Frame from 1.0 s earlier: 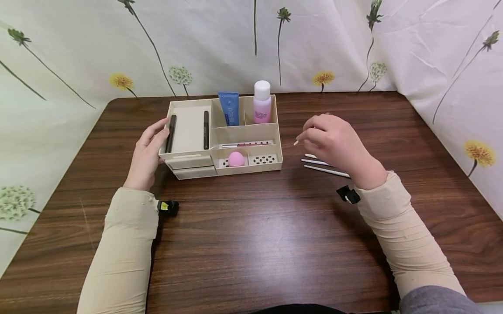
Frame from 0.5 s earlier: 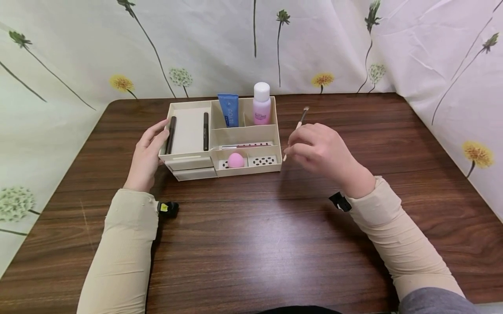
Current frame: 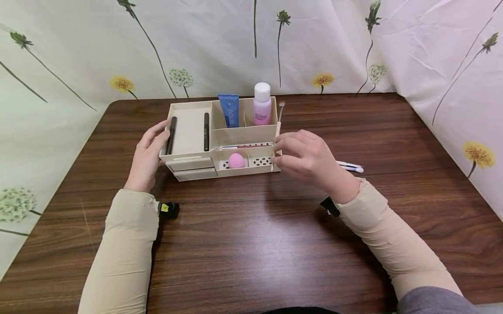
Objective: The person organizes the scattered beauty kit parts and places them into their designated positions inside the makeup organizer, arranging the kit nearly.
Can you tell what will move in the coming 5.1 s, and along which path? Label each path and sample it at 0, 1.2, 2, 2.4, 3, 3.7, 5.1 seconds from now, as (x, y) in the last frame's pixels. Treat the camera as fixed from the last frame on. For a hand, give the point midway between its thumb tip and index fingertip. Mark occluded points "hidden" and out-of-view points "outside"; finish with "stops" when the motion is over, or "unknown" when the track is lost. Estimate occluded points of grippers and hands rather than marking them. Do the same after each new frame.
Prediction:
cream makeup brush with dark rounded bristles: (277, 135) (216, 125) (198, 123) (199, 124) (199, 128) stops
right hand: (263, 158) (205, 150) (188, 139) (188, 138) (190, 139) (191, 139) (190, 135)

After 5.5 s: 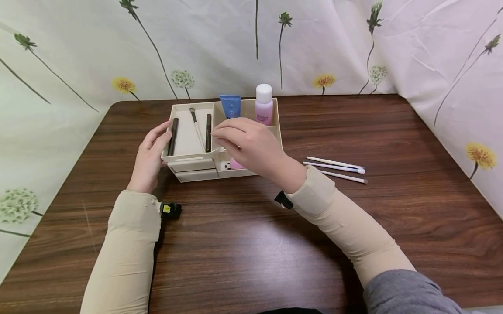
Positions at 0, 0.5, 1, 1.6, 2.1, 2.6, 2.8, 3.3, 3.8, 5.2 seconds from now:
white makeup brush with flat bristles: (334, 162) (334, 162) (334, 162) (334, 162) (334, 162) (334, 162) (334, 162) (321, 160) stops
lavender makeup brush with white tip: (334, 167) (334, 167) (334, 167) (334, 167) (334, 167) (334, 167) (334, 167) (334, 167) (324, 167) (346, 179)
right hand: (204, 137) (232, 140) (268, 135) (300, 134) (307, 144) (309, 155) (314, 159) stops

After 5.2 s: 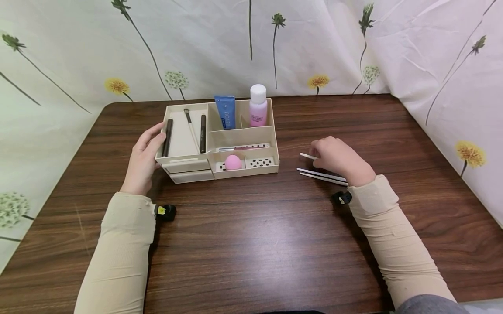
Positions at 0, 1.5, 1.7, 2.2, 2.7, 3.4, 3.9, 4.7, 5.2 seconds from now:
white makeup brush with flat bristles: (314, 158) (286, 143) (280, 141) (252, 139) (222, 136) (196, 134) (188, 130) (188, 131) (183, 133)
right hand: (306, 160) (269, 147) (265, 149) (241, 153) (215, 150) (190, 146) (183, 141) (181, 135) (180, 136)

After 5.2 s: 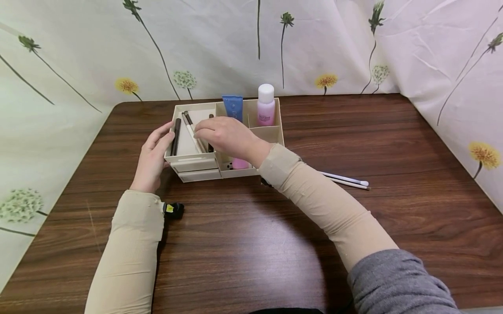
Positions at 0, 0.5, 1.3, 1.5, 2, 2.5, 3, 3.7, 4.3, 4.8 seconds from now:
slim cream makeup brush: (338, 181) (338, 181) (338, 181) (338, 181) (338, 181) (338, 181) (338, 181) (338, 181) (338, 181) (325, 173)
right hand: (188, 135) (188, 130) (200, 129) (207, 129) (228, 135) (251, 147) (272, 156) (293, 166) (307, 170) (319, 174)

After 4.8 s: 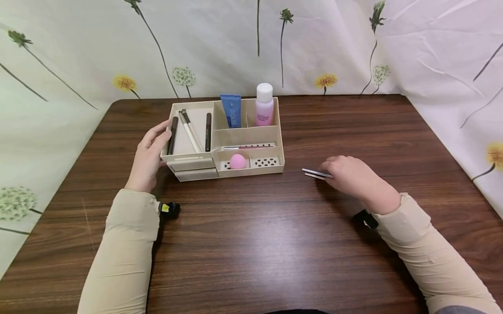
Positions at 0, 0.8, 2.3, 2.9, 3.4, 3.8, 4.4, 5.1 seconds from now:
slim cream makeup brush: (321, 178) (327, 174) (311, 164) (310, 161) (294, 158) (269, 154) (227, 140) (198, 126)
lavender makeup brush with white tip: (327, 175) (325, 178) (366, 183) stops
right hand: (316, 176) (324, 177) (307, 160) (297, 164) (282, 165) (261, 163) (224, 149) (192, 135)

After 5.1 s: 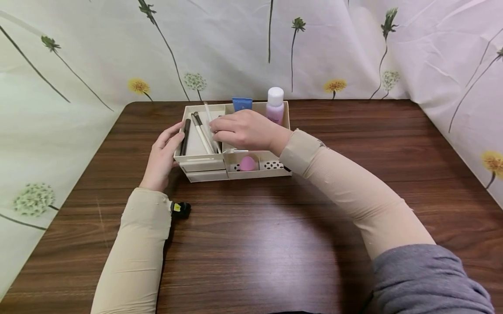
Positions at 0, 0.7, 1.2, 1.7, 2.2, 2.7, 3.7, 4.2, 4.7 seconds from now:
right hand: (206, 136) (206, 132) (207, 135) (204, 135) (207, 145) (237, 165) (298, 181) (307, 177) (311, 181)

